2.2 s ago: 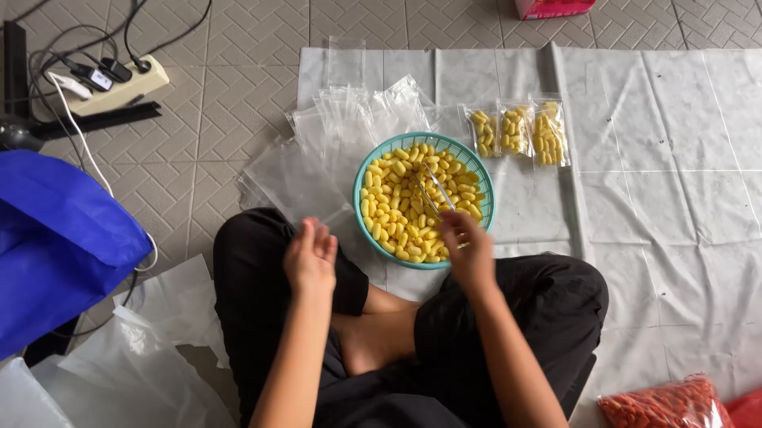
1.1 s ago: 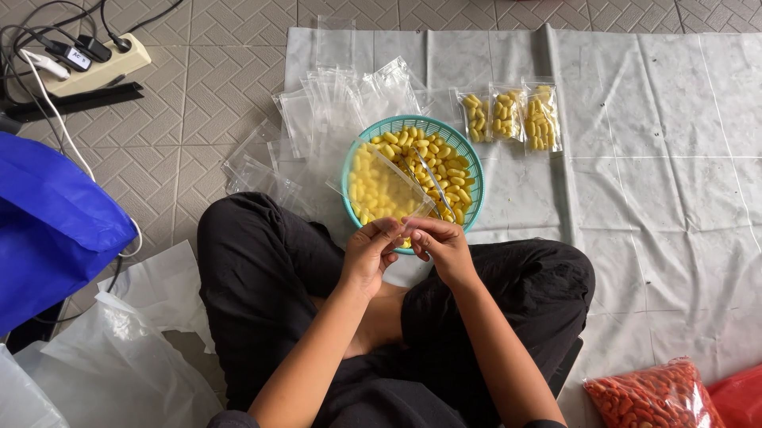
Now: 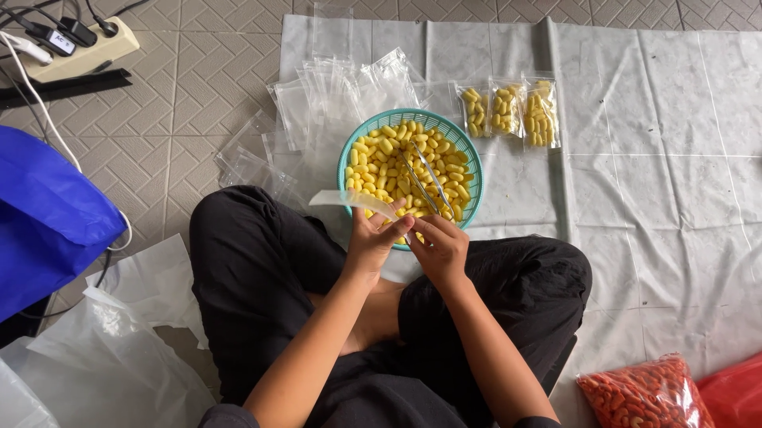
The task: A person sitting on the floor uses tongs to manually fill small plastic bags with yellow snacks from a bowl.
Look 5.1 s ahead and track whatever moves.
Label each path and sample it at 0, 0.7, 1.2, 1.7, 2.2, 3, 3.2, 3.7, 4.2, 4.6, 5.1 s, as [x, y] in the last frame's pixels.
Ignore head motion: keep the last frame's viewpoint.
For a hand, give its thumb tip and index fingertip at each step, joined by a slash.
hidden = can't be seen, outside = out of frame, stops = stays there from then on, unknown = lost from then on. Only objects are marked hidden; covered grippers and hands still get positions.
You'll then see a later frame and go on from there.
small clear zip bag: [360, 204] [362, 204] [352, 211] [355, 209] [368, 213] [348, 199] [332, 197] [338, 200] [340, 203] [341, 206] [338, 185]
metal tongs: [427, 182] [427, 182] [427, 182] [427, 182] [427, 182] [427, 182] [427, 182] [431, 184] [460, 198] [475, 198] [489, 195]
left hand: [419, 217]/[357, 180] [401, 218]/[384, 188] [316, 189]/[318, 178] [281, 194]/[317, 183] [318, 201]/[324, 207] [378, 201]/[377, 191] [365, 198]/[364, 188] [370, 202]/[370, 193] [371, 202]/[371, 195] [360, 197]/[369, 194] [320, 178]/[361, 166]
right hand: [410, 225]/[405, 218] [412, 248]/[393, 209] [387, 260]/[383, 207] [393, 252]/[389, 204] [415, 239]/[400, 203] [397, 238]/[390, 221] [434, 211]/[433, 192] [435, 210]/[447, 186] [450, 199]/[466, 186] [459, 201]/[478, 190] [482, 198]/[503, 190]

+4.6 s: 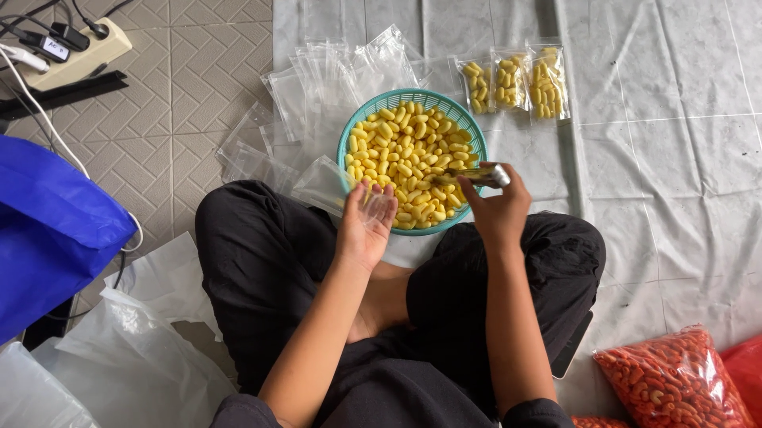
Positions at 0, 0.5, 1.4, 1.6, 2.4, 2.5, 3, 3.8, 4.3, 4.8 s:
small clear zip bag: [339, 193] [334, 172] [394, 169] [393, 167] [400, 157] [392, 158] [374, 158] [374, 170] [381, 169] [365, 178]
metal tongs: [474, 176] [487, 171] [480, 184] [477, 182] [451, 184] [440, 185] [400, 174] [405, 178] [406, 179] [389, 188]
yellow snack puff: hidden hidden [407, 166] [404, 162] [375, 136] [360, 137] [333, 134] [330, 150] [334, 151] [316, 164]
left hand: [358, 182]/[368, 178] [314, 165]/[356, 150] [374, 170]/[404, 154] [375, 167]/[409, 149] [396, 160]/[404, 147] [384, 162]/[389, 153] [373, 163]/[336, 143] [334, 151]/[347, 138] [356, 149]/[364, 137] [321, 161]/[348, 149]
right hand: [460, 180]/[480, 167] [483, 175]/[506, 165] [475, 205]/[496, 178] [472, 207]/[493, 173] [437, 204]/[458, 175] [436, 210]/[453, 177] [428, 209]/[435, 184] [435, 204]/[443, 178] [435, 206]/[439, 177] [427, 212]/[422, 187]

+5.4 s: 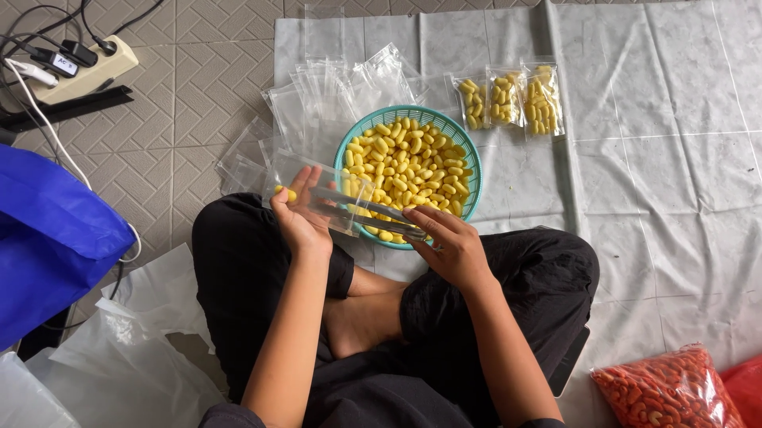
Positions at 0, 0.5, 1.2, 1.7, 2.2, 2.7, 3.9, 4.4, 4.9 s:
small clear zip bag: [321, 194] [340, 199] [340, 198] [353, 202] [281, 200] [302, 189] [362, 186] [377, 193] [372, 200]
metal tongs: [369, 214] [372, 215] [371, 216] [377, 216] [428, 185] [423, 191] [408, 216] [402, 215] [393, 219]
yellow snack puff: [286, 193] [299, 193] [299, 195] [309, 193] [256, 212] [285, 202] [319, 177] [335, 180] [331, 185]
yellow snack puff: hidden hidden hidden hidden hidden [373, 155] [349, 182] [347, 173] [339, 177]
left hand: [285, 188]/[306, 170] [300, 190]/[325, 170] [307, 188]/[326, 173] [319, 187]/[341, 174] [250, 200]/[260, 181] [279, 190]/[289, 172] [329, 171]/[350, 157] [345, 174]/[368, 164] [346, 175]/[356, 165]
right hand: [409, 235]/[403, 210] [411, 233]/[411, 209] [408, 236]/[411, 214] [399, 232]/[403, 211] [427, 202]/[442, 186] [424, 207]/[440, 193] [415, 233]/[429, 213] [407, 235]/[422, 222] [402, 237]/[412, 223]

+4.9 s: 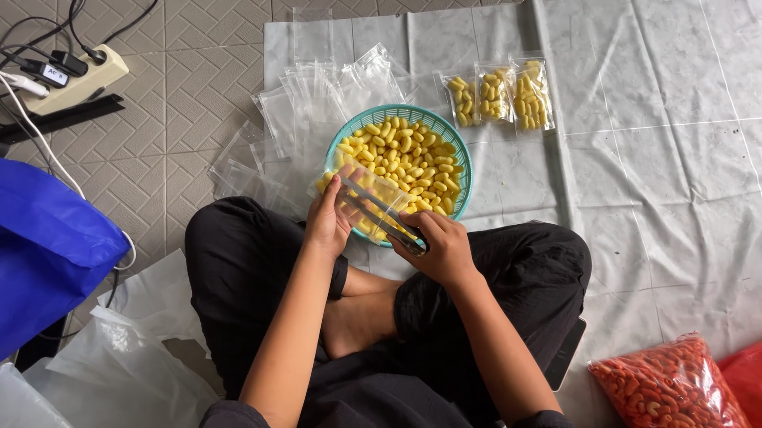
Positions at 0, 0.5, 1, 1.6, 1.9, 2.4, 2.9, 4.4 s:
small clear zip bag: [363, 199] [370, 200] [316, 183] [305, 183] [310, 184] [308, 167] [360, 181] [351, 191]
metal tongs: [383, 216] [390, 218] [407, 212] [440, 172] [441, 170] [424, 200] [408, 199] [387, 208]
left hand: [336, 174]/[346, 164] [348, 174]/[363, 172] [293, 166]/[308, 164] [287, 170]/[304, 165] [282, 167]/[299, 163] [276, 147]/[293, 145] [330, 160]/[344, 157] [324, 168]/[335, 167]
right hand: [393, 234]/[402, 220] [395, 234]/[407, 222] [412, 229]/[427, 211] [445, 177]/[459, 180] [445, 176]/[458, 179] [443, 202]/[448, 209] [421, 206]/[432, 203] [404, 225]/[415, 211]

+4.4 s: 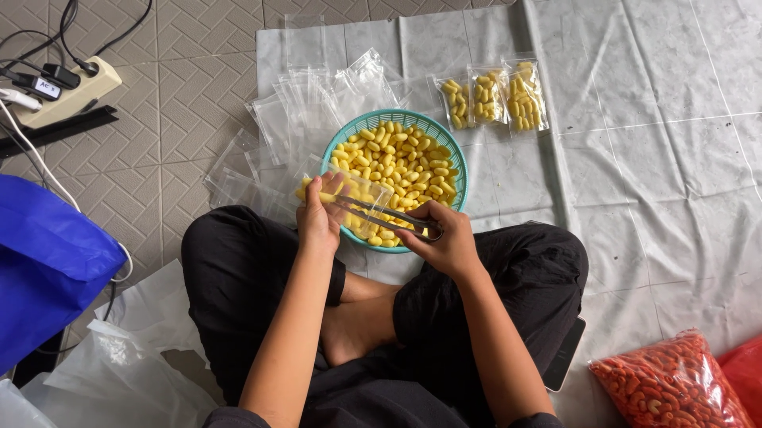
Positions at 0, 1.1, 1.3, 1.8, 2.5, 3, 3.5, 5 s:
small clear zip bag: [345, 197] [346, 203] [348, 205] [327, 202] [323, 209] [328, 206] [259, 209] [322, 200]
metal tongs: [381, 215] [372, 217] [373, 218] [365, 217] [355, 220] [356, 220] [388, 203] [388, 209]
yellow snack puff: [326, 197] [319, 185] [324, 189] [304, 190] [298, 193] [299, 192] [234, 204] [295, 193]
left hand: [317, 176]/[328, 174] [317, 187]/[332, 182] [323, 188]/[334, 184] [304, 188]/[312, 187] [301, 190]/[306, 194] [302, 196]/[312, 189] [229, 202]/[237, 196] [297, 190]/[304, 186]
right hand: [398, 232]/[409, 217] [383, 234]/[396, 219] [384, 232]/[396, 218] [375, 234]/[387, 219] [366, 240]/[381, 223] [369, 239]/[384, 227] [394, 218]/[409, 202] [398, 224]/[411, 209]

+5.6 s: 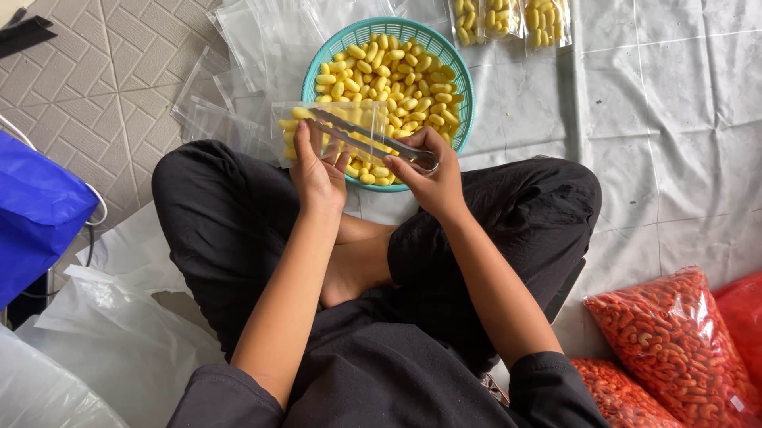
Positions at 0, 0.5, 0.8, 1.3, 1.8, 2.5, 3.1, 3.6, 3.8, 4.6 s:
small clear zip bag: [330, 134] [314, 147] [277, 145] [254, 146] [256, 147] [257, 148] [256, 147] [257, 147] [257, 146] [357, 130]
metal tongs: [371, 139] [356, 152] [376, 151] [391, 150] [383, 144] [392, 138] [396, 158] [401, 164] [401, 164] [400, 148]
left hand: [302, 121]/[310, 120] [282, 130]/[292, 137] [242, 133]/[257, 135] [218, 139]/[232, 144] [221, 140]/[234, 143] [220, 140]/[234, 144] [221, 141]/[234, 145] [223, 140]/[237, 143] [224, 140]/[237, 144] [322, 100]/[331, 105]
right hand: [383, 158]/[401, 146] [366, 172]/[382, 155] [386, 165]/[400, 148] [399, 165]/[408, 143] [392, 154]/[396, 128] [397, 151]/[405, 128] [406, 169]/[413, 150] [414, 176]/[418, 155] [412, 175]/[418, 156] [410, 163]/[425, 142]

